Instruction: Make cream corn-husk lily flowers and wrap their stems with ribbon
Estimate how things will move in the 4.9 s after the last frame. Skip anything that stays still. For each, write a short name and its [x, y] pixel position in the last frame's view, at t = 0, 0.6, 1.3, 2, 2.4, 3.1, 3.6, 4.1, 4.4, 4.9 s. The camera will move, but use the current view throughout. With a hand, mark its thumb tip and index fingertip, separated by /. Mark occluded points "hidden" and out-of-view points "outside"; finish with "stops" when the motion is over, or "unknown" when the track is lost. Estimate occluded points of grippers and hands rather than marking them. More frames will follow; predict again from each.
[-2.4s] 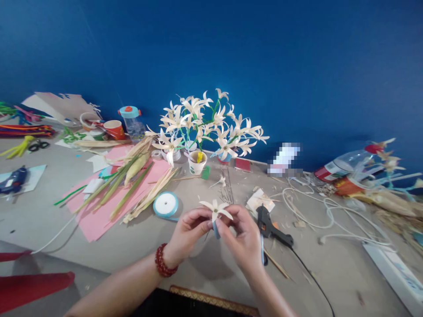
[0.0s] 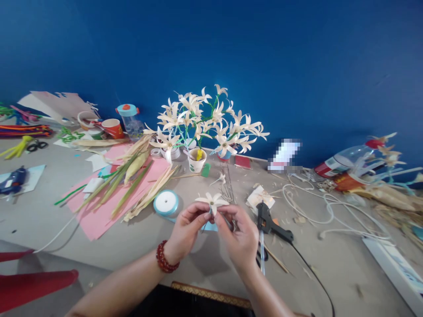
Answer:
light blue ribbon: [210, 225] [209, 226] [211, 225] [210, 232] [209, 235] [208, 237] [207, 235] [210, 232] [207, 233] [205, 233]
left hand: [210, 215]/[209, 210] [210, 213]/[209, 211] [211, 214]/[210, 211] [210, 214]/[210, 214] [212, 216]/[213, 215] [212, 215]/[213, 216] [212, 216]/[213, 219] [215, 214]/[213, 216] [213, 215]/[212, 218] [215, 218]/[215, 224]

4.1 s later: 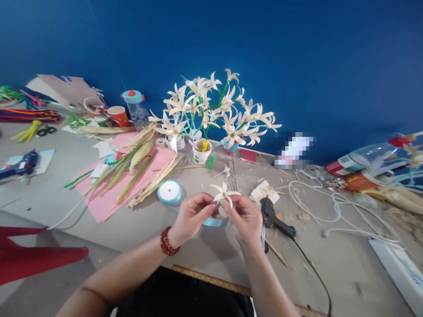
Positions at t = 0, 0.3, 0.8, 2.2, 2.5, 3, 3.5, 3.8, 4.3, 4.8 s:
right hand: [223, 200]/[220, 202] [221, 202]/[220, 202] [222, 205]/[222, 209] [223, 203]/[224, 207] [221, 202]/[219, 206] [219, 206]/[219, 212] [224, 203]/[224, 211] [222, 203]/[219, 207] [223, 204]/[222, 209] [223, 203]/[222, 205]

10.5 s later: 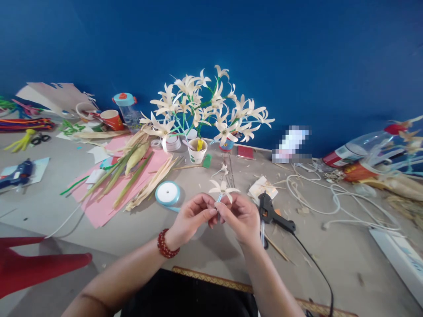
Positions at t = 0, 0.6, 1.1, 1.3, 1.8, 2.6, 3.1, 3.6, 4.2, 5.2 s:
cream corn-husk lily flower: [223, 190] [221, 190] [226, 192] [225, 191] [223, 190] [223, 190] [224, 193] [224, 192] [224, 194] [207, 192]
left hand: [215, 208]/[214, 208] [212, 206]/[212, 212] [214, 208]/[214, 211] [213, 206]/[212, 209] [212, 206]/[212, 211] [212, 206]/[211, 209] [212, 206]/[211, 213] [212, 206]/[211, 209] [213, 207]/[214, 213] [211, 200]/[209, 199]

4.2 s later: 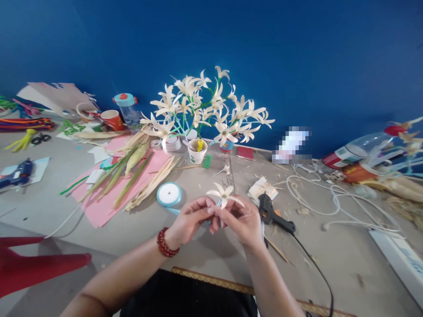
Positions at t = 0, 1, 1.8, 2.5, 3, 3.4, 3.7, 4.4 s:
cream corn-husk lily flower: [223, 195] [207, 193] [210, 196] stops
left hand: [213, 207]/[214, 213] [211, 200]/[209, 199] [213, 203]/[210, 205] [210, 202]/[208, 199] stops
right hand: [215, 208]/[223, 216] [214, 207]/[215, 211] [212, 210]/[214, 213] [214, 207]/[214, 208] [216, 209]/[218, 211] [214, 208]/[216, 209] [213, 209]/[213, 210] [210, 210]/[214, 212]

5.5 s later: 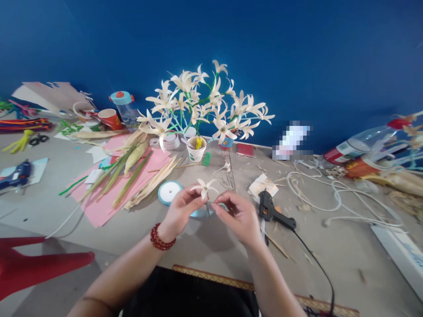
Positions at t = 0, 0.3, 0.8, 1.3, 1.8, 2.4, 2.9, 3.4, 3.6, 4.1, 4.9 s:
left hand: [207, 197]/[207, 195] [208, 198]/[207, 196] [210, 201]/[207, 203] [210, 202]/[206, 199] [210, 202]/[206, 203] [208, 204]/[210, 208] [208, 203]/[206, 199] [208, 201]/[206, 202] [207, 202]/[206, 202] [210, 203]/[208, 196] [209, 201]/[206, 203]
right hand: [213, 205]/[215, 207] [214, 204]/[214, 207] [209, 207]/[210, 207] [213, 206]/[213, 209] [212, 206]/[213, 210] [209, 210]/[215, 216] [210, 207]/[213, 212] [210, 206]/[212, 209] [209, 208]/[210, 208] [212, 206]/[214, 212] [213, 206]/[216, 208]

